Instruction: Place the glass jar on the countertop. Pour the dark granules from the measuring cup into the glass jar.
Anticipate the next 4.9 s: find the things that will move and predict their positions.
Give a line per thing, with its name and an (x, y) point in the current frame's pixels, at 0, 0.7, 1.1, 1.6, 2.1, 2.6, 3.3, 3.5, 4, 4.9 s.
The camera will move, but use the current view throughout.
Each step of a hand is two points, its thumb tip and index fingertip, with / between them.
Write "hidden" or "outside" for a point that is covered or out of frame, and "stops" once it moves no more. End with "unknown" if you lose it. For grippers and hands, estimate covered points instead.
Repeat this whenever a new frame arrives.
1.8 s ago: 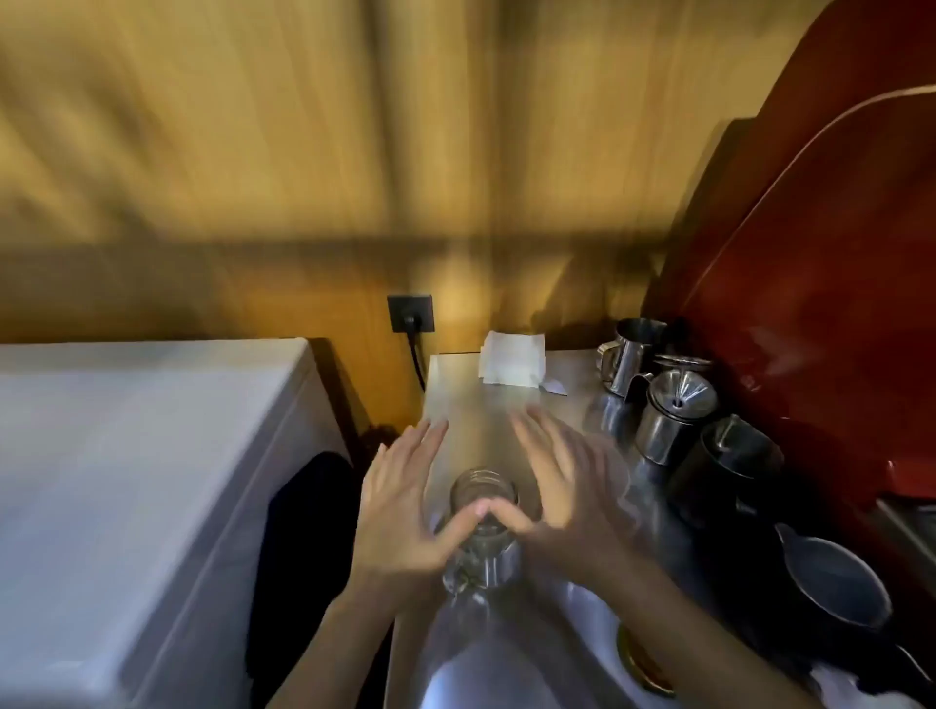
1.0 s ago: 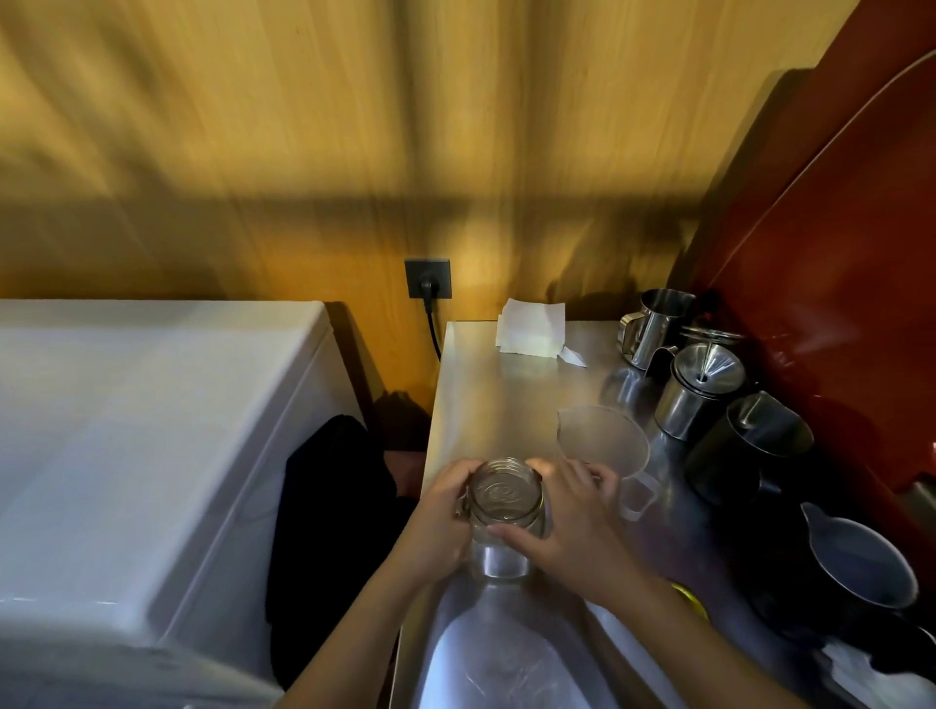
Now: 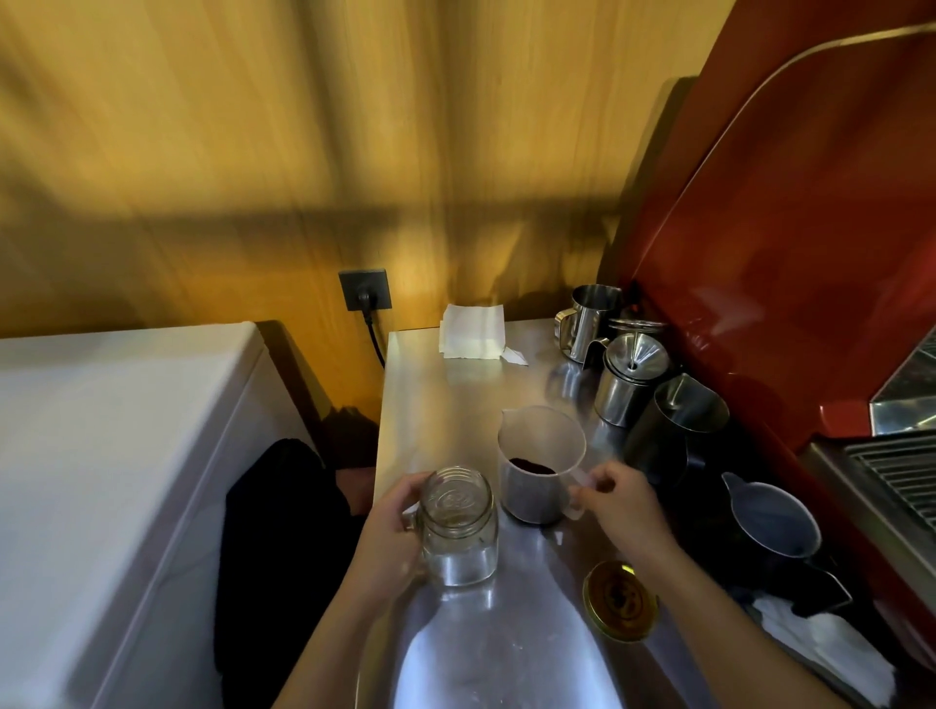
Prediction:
clear plastic measuring cup: (540, 463) (559, 435) (533, 437) (502, 442) (476, 447) (462, 452) (449, 444) (449, 442) (440, 437) (439, 437)
left hand: (432, 541)/(450, 484) (455, 566)/(438, 484) (494, 554)/(446, 463) (495, 541)/(449, 472) stops
right hand: (568, 488)/(584, 497) (603, 401)/(604, 409) (550, 391)/(555, 407) (488, 404)/(504, 401) (447, 419)/(475, 410) (429, 436)/(455, 418) (427, 451)/(455, 429) stops

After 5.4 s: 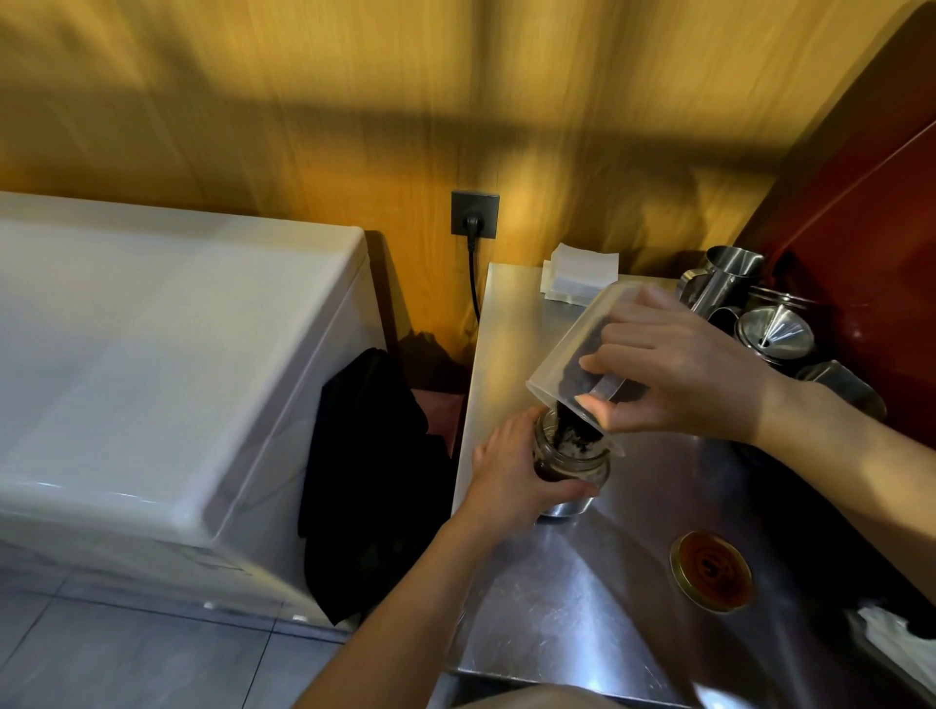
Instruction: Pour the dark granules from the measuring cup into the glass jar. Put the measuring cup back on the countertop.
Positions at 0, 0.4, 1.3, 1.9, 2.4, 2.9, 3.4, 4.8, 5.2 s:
clear plastic measuring cup: (598, 361) (596, 360) (597, 360) (591, 367) (585, 370) (581, 379) (577, 389) (673, 387) (668, 402)
right hand: (578, 380)/(600, 364) (578, 376)/(601, 365) (580, 382)/(600, 370) (576, 399)/(598, 382) (572, 408)/(595, 390) (571, 418)/(596, 402) (569, 423)/(595, 407) (726, 364)/(720, 388) (702, 404)/(696, 423)

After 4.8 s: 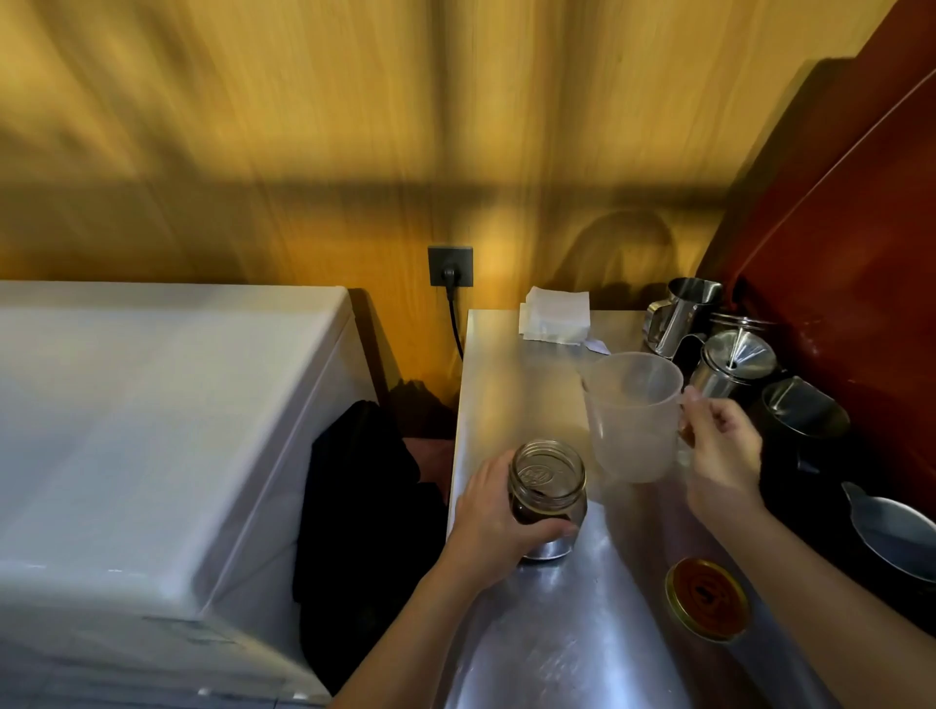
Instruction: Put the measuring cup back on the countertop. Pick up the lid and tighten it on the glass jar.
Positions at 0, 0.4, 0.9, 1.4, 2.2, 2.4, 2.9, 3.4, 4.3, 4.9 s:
gold metal jar lid: (706, 598) (706, 598) (706, 598) (700, 604) (578, 462) (553, 464) (552, 472) (551, 472) stops
right hand: (690, 388)/(686, 412) (675, 429)/(672, 447) (676, 468)/(690, 458) (670, 612)/(691, 547) (556, 509)/(572, 437) (536, 509)/(539, 438) (566, 506)/(510, 443) (545, 518)/(509, 432) (567, 495)/(496, 462) (543, 514)/(509, 458)

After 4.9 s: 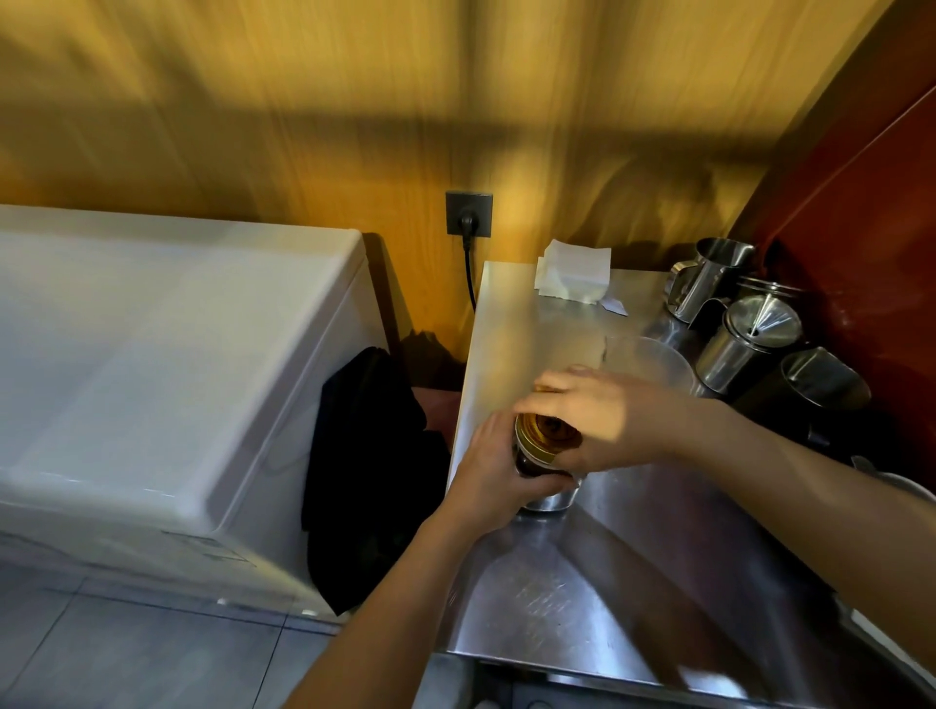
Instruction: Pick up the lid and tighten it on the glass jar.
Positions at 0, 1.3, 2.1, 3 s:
left hand: (577, 476)/(545, 412) (582, 489)/(555, 418) stops
right hand: (542, 464)/(513, 409) (524, 459)/(536, 409) (537, 473)/(541, 411) (529, 466)/(549, 417)

